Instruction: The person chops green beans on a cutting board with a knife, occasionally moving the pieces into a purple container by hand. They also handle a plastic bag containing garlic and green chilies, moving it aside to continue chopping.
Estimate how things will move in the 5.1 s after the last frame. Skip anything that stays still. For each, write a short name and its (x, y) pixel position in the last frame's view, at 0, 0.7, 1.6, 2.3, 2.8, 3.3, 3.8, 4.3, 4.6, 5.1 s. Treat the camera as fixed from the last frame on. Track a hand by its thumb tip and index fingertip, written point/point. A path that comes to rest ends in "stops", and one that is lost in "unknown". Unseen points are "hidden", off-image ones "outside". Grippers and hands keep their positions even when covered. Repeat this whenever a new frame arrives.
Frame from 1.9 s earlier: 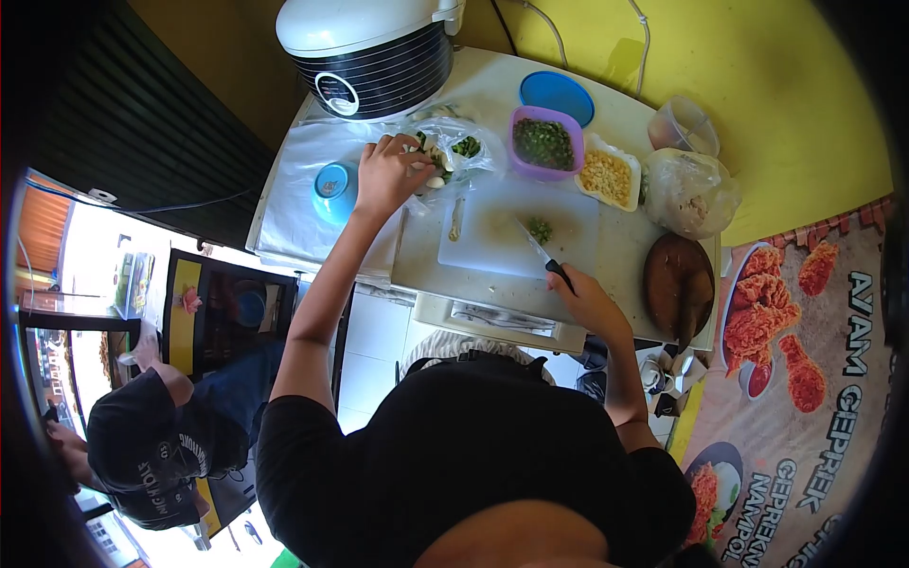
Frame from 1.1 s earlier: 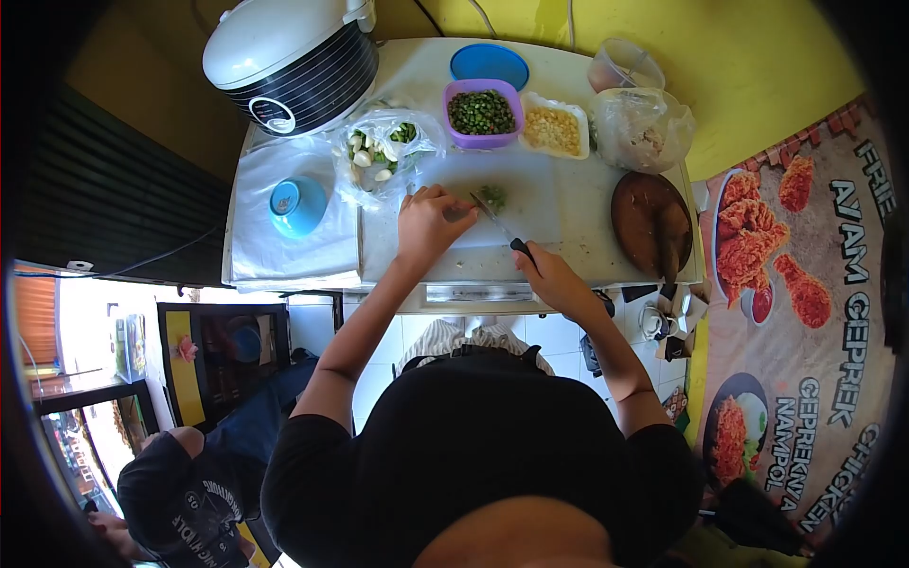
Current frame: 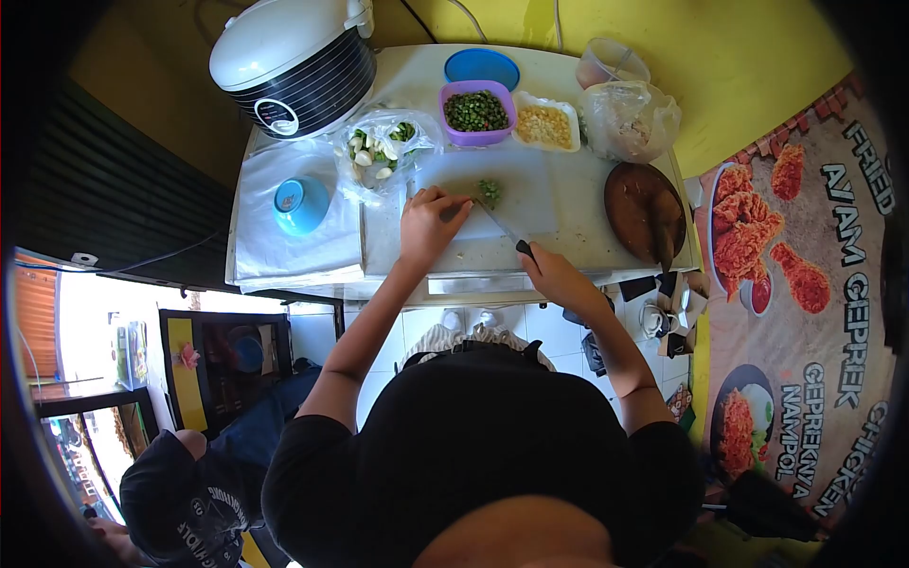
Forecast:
black-handled kitchen knife: (513, 239) (504, 233) (506, 242) (516, 217) (496, 217) (502, 210) (492, 217) (515, 220) (508, 227) (501, 227)
small green chili: hidden hidden hidden hidden hidden hidden (381, 154) (465, 208) (472, 203) (471, 203)
left hand: (467, 207)/(465, 201) (466, 207)/(462, 200) (464, 205)/(460, 200) (469, 200)/(467, 189) (460, 204)/(460, 195) (365, 156)/(364, 153) (381, 160)/(373, 154) (463, 215)/(459, 213) (472, 207)/(464, 203) (466, 210)/(460, 204)
right hand: (520, 256)/(530, 258) (509, 248)/(521, 254) (512, 259)/(522, 263) (521, 233)/(525, 248) (503, 234)/(508, 247) (509, 223)/(515, 236) (499, 230)/(507, 244) (518, 232)/(525, 245) (515, 241)/(522, 255) (507, 244)/(517, 245)

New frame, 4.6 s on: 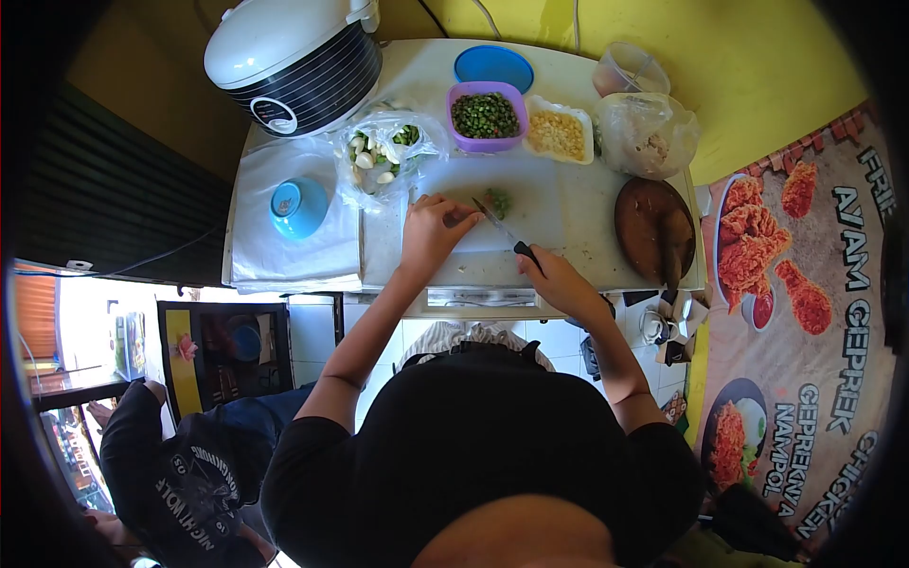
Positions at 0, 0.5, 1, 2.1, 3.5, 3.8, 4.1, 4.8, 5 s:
small green chili: hidden hidden hidden hidden hidden hidden (388, 171) (458, 207) (462, 214)
left hand: (476, 219)/(469, 213) (470, 221)/(465, 215) (469, 222)/(464, 216) (432, 200)/(432, 187) (377, 168)/(361, 167) (377, 182)/(368, 174) (378, 172)/(374, 167) (452, 213)/(448, 208) (456, 207)/(452, 205)

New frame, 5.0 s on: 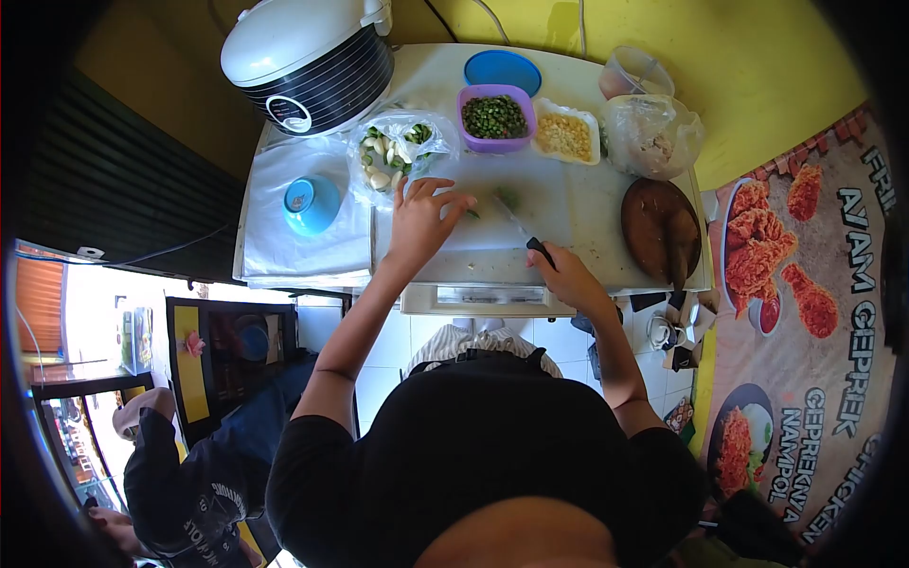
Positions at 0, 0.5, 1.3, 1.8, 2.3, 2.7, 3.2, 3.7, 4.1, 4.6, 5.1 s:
black-handled kitchen knife: (528, 237) (553, 194) (691, 145) (709, 123) (520, 223) (516, 234) (516, 233) (505, 224) (517, 235) (511, 233) (504, 231)
left hand: (466, 205)/(462, 203) (480, 187)/(497, 201) (472, 224)/(474, 202) (473, 217)/(470, 202) (472, 224)/(472, 217) (476, 223)/(473, 214) (476, 218)/(471, 211) stops
right hand: (532, 254)/(534, 267) (530, 228)/(533, 220) (662, 158)/(664, 157) (690, 135)/(686, 141) (536, 248)/(528, 211) (525, 259)/(516, 224) (524, 256)/(516, 222) (516, 254)/(506, 218) (527, 260)/(519, 224) (522, 263)/(513, 225) (513, 264)/(505, 226)

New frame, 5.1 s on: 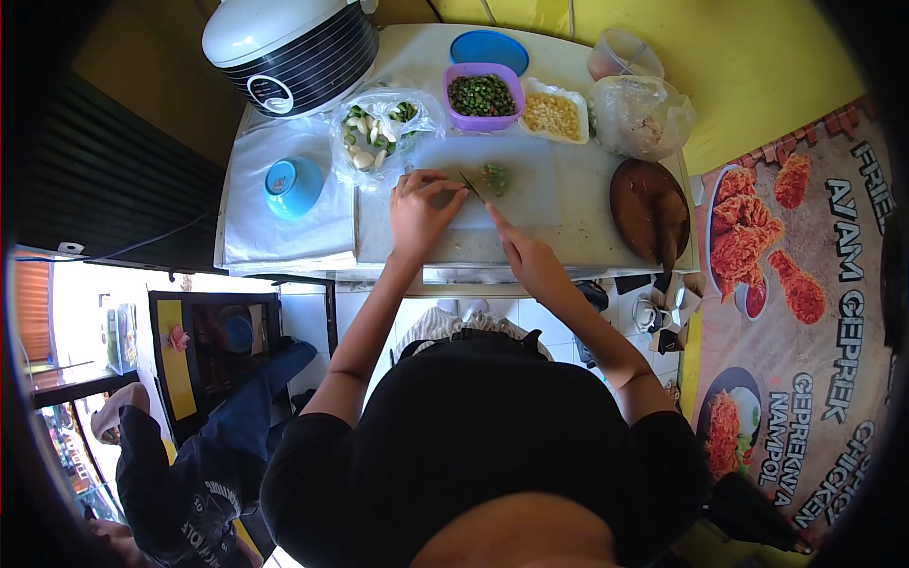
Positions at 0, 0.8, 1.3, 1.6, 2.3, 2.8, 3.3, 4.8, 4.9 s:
black-handled kitchen knife: (491, 210) (495, 214) (489, 215) (491, 212) (526, 190) (520, 179) (497, 199) (498, 219) (501, 223)
left hand: (460, 193)/(456, 185) (457, 196)/(454, 188) (458, 195)/(456, 186) (459, 195)/(455, 189) (470, 184)/(467, 175) (361, 148)/(358, 144) (367, 141)/(361, 138) (468, 200)/(461, 196) (466, 197)/(458, 195)
right hand: (501, 243)/(493, 205) (506, 247)/(495, 208) (504, 255)/(489, 210) (502, 247)/(493, 208) (532, 214)/(529, 179) (527, 202)/(524, 168) (505, 216)/(498, 207) (502, 237)/(514, 237) (506, 239)/(517, 240)

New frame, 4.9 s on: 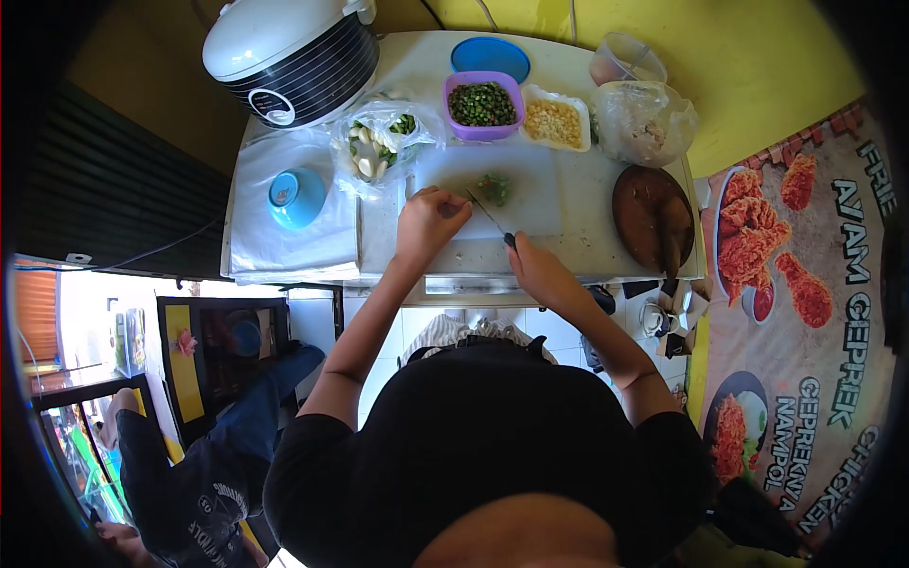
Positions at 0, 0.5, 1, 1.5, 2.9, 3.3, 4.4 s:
left hand: (467, 208)/(459, 205) (466, 210)/(459, 207) (465, 212)/(460, 206) (463, 211)/(457, 205) (413, 191)/(407, 177) (371, 154)/(368, 149) (456, 195)/(456, 187)
right hand: (508, 249)/(519, 249) (509, 251)/(520, 253) (503, 241)/(516, 242) (506, 250)/(517, 253) (507, 249)/(512, 260) (500, 252)/(508, 270) (520, 236)/(527, 252)

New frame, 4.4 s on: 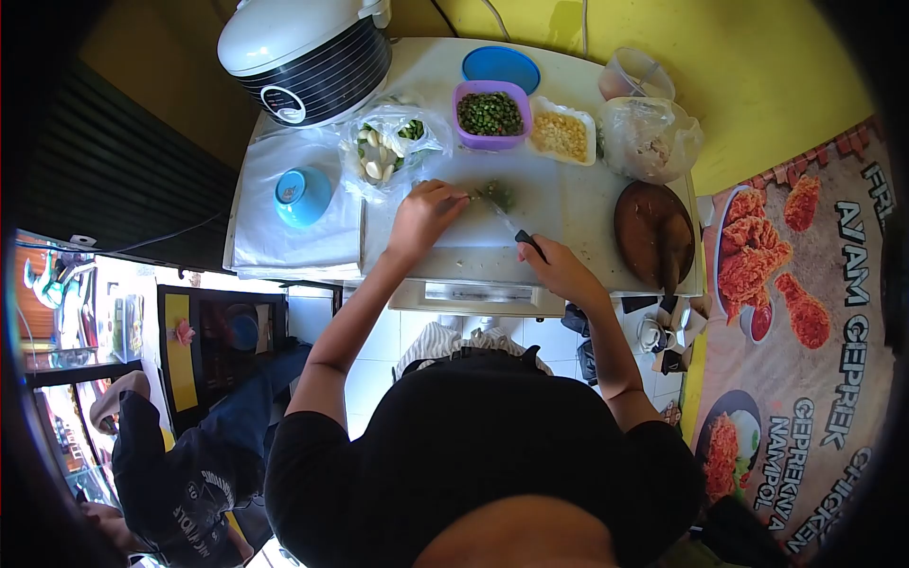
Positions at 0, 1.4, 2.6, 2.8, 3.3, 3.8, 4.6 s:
right hand: (521, 246)/(527, 262) (519, 249)/(523, 264) (520, 238)/(521, 263) (518, 240)/(518, 264) (513, 244)/(520, 259) (503, 250)/(518, 254) (511, 264)/(523, 267)

